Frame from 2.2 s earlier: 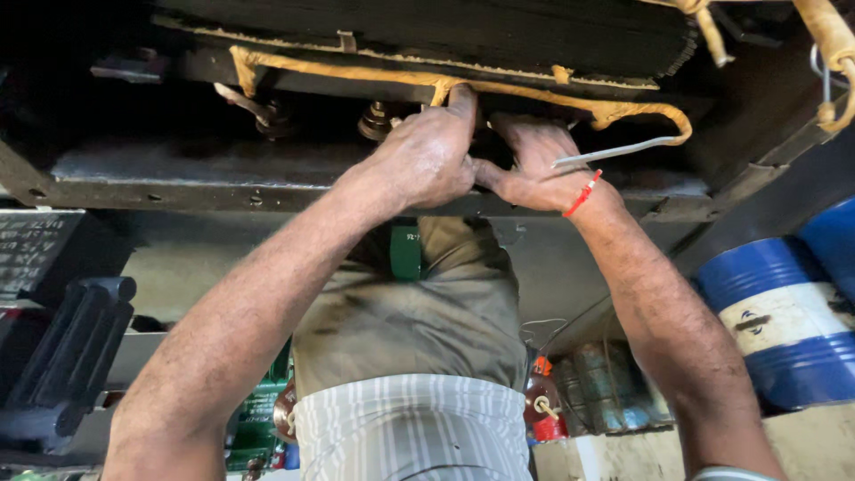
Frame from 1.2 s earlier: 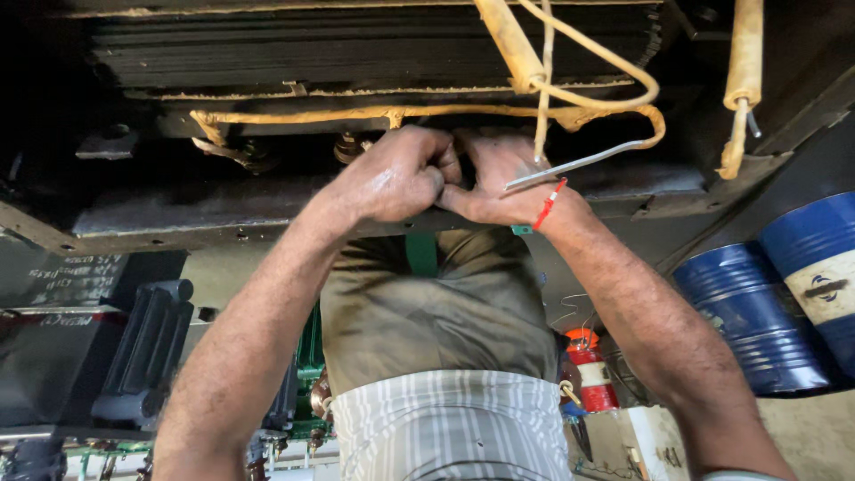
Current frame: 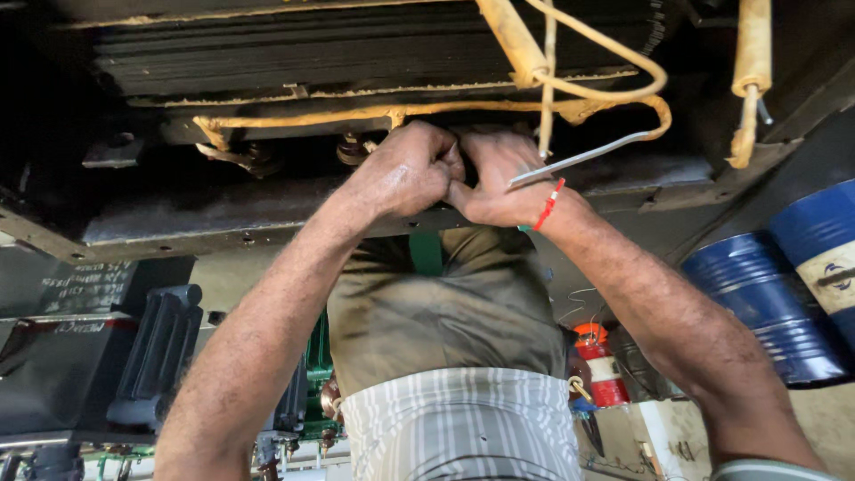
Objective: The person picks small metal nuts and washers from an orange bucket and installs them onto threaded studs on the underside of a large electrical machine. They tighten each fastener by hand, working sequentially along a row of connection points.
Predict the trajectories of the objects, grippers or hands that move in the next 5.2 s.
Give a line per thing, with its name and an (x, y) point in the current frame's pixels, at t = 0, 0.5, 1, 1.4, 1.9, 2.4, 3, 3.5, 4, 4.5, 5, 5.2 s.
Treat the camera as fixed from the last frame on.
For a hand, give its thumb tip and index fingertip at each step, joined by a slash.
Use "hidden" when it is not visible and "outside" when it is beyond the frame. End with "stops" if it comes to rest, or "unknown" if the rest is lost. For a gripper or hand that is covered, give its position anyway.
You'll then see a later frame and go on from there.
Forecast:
brass nut: hidden hidden hidden hidden hidden hidden hidden hidden hidden hidden (495, 254) (438, 279)
handful of brass nuts and washers: hidden hidden hidden hidden hidden hidden hidden hidden hidden hidden (408, 241) (410, 261)
left hand: (446, 174)/(449, 178) (451, 175)/(454, 177) (437, 177)/(450, 183) (434, 175)/(448, 181) (438, 176)/(445, 181) (444, 174)/(451, 181) (438, 180)/(451, 179) (442, 178)/(455, 180) (433, 180)/(459, 178) (424, 233)/(463, 227) (404, 209)/(467, 194) (363, 204)/(454, 201)
right hand: (450, 185)/(457, 154) (452, 183)/(463, 159) (444, 186)/(452, 154) (443, 187)/(456, 144) (442, 186)/(456, 153) (451, 180)/(462, 147) (450, 183)/(459, 154) (453, 185)/(462, 155) (448, 192)/(456, 152) (466, 229)/(466, 167) (494, 260)/(505, 259) (438, 281)/(447, 285)

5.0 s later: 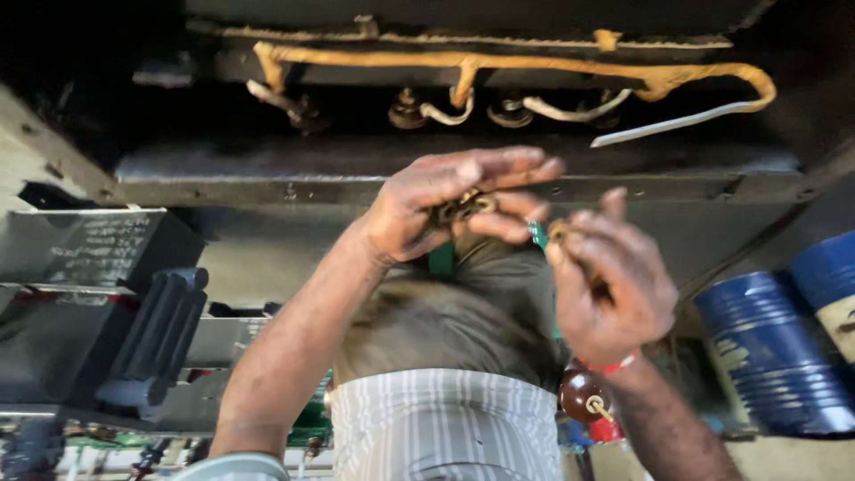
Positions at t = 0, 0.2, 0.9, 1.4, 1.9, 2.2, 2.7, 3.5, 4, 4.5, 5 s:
brass nut: (557, 231) (492, 252) (461, 276) (495, 278) (515, 242) (523, 214) hidden hidden hidden hidden hidden
handful of brass nuts and washers: (464, 207) (465, 228) (436, 252) hidden hidden hidden hidden hidden hidden hidden hidden
left hand: (467, 168)/(533, 163) (423, 158)/(523, 165) (378, 192)/(488, 188) (434, 225)/(468, 211) (441, 214)/(461, 199) (442, 187)/(465, 175) (462, 165)/(488, 140) (495, 152)/(491, 149) (499, 146)/(500, 137) (505, 133)/(506, 126) (505, 140)/(509, 128)
right hand: (553, 238)/(569, 236) (490, 256)/(504, 258) (456, 292)/(457, 257) (501, 298)/(489, 261) (527, 257)/(525, 226) (532, 232)/(539, 191) (536, 173)/(537, 130) (510, 150)/(524, 116) (516, 138)/(520, 127) (523, 123)/(525, 110) (514, 129)/(517, 117)

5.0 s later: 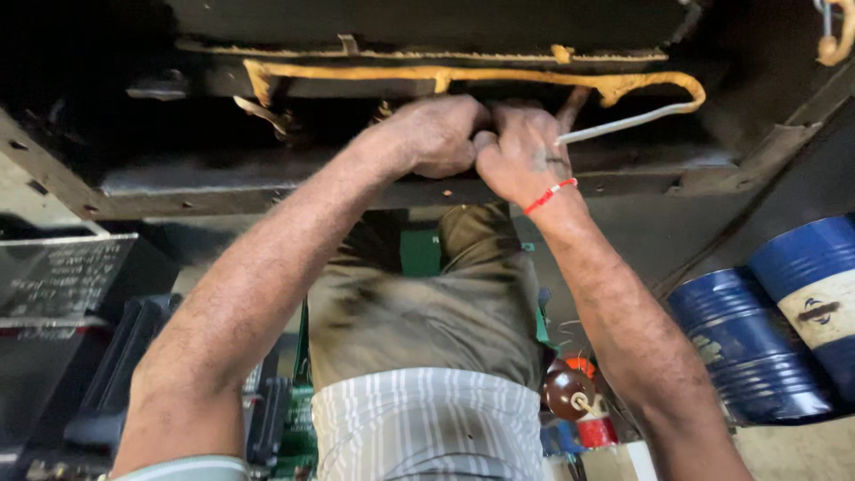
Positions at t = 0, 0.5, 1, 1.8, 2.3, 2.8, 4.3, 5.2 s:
left hand: (478, 148)/(482, 138) (457, 147)/(453, 134) (458, 153)/(466, 143) (481, 155)/(475, 150) (486, 150)/(475, 147) (476, 157)/(473, 155) (478, 167)/(473, 160) (485, 160)/(480, 157)
right hand: (486, 138)/(489, 128) (463, 138)/(469, 119) (479, 144)/(487, 127) (482, 147)/(490, 138) (493, 144)/(490, 135) (504, 149)/(509, 139) (501, 143)/(500, 148) (503, 140)/(507, 143)

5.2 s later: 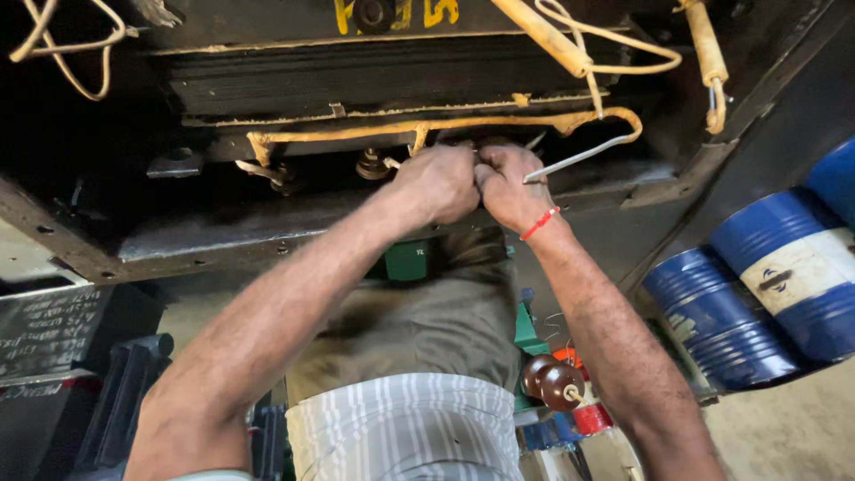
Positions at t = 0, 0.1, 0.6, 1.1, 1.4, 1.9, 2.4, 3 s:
left hand: (463, 187)/(458, 184) (458, 191)/(455, 188) (456, 184)/(453, 179) (473, 177)/(467, 177) (467, 182)/(464, 176) (465, 173)/(461, 170) (473, 165)/(467, 166) (483, 150)/(478, 152)
right hand: (478, 167)/(480, 169) (478, 168)/(485, 173) (472, 162)/(476, 163) (487, 155)/(490, 160) (484, 149)/(483, 156) (481, 144)/(484, 154) (482, 130)/(485, 134) (482, 100)/(477, 103)

